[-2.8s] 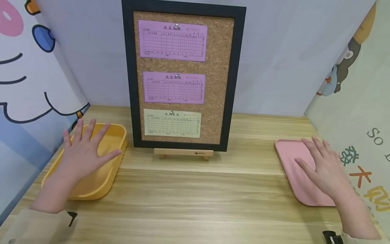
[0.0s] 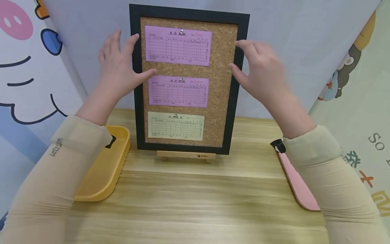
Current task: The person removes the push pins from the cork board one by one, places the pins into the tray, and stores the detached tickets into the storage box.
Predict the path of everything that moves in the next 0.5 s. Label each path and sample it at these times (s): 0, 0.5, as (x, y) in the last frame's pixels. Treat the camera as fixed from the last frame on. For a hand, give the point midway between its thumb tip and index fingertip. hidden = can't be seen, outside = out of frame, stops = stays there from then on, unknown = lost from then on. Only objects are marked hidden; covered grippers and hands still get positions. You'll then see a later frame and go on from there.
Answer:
left hand: (146, 56) (152, 45)
right hand: (229, 58) (202, 43)

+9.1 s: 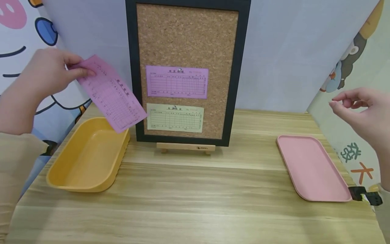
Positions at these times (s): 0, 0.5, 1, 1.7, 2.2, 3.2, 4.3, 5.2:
pink paper ticket: (110, 94) (100, 112) (98, 131) (94, 149) (101, 153) (108, 155) stops
silver push pin: (330, 101) (332, 118) (325, 134) (314, 152) (309, 159) (308, 165) stops
left hand: (94, 75) (94, 92) (97, 112) (101, 127) (107, 134) (113, 122) (125, 95) (138, 86)
right hand: (323, 103) (325, 119) (317, 135) (306, 151) (300, 159) (299, 163) (297, 140) (270, 122)

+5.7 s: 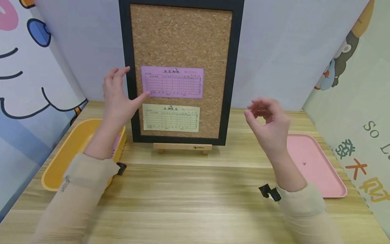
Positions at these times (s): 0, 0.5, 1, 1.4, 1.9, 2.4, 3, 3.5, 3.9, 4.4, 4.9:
left hand: (140, 83) (145, 81) (146, 79) (147, 78) (148, 75) (148, 77) (151, 86) (148, 89) (149, 93) (148, 92) (146, 90)
right hand: (244, 108) (216, 101) (194, 93) (184, 90) (180, 80) (178, 77) (177, 73) stops

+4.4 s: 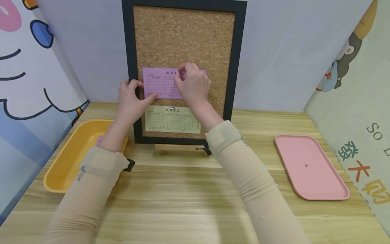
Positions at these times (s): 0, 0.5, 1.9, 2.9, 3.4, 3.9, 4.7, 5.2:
silver push pin: (179, 73) hidden hidden (177, 71) (177, 71) (177, 71) (180, 71) (191, 71)
left hand: (150, 93) (148, 91) (146, 91) (146, 90) (146, 90) (146, 90) (145, 90) (139, 88)
right hand: (178, 75) (178, 76) (178, 75) (178, 75) (178, 75) (178, 76) (181, 75) (191, 75)

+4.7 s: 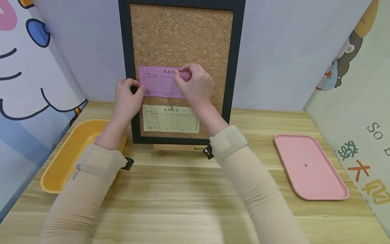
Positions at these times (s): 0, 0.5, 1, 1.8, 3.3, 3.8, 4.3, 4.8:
pink paper ticket: (171, 83) (166, 81) (160, 78) (153, 83) (126, 113) (113, 126) (100, 134) (90, 144)
silver push pin: (178, 70) (189, 70) (209, 68) (251, 76) (300, 108) (305, 121) (305, 131) (306, 142)
left hand: (143, 89) (137, 88) (130, 83) (121, 81) (104, 90) (100, 100) (95, 106) (92, 115)
right hand: (179, 74) (189, 74) (209, 72) (248, 79) (294, 111) (299, 123) (298, 133) (298, 143)

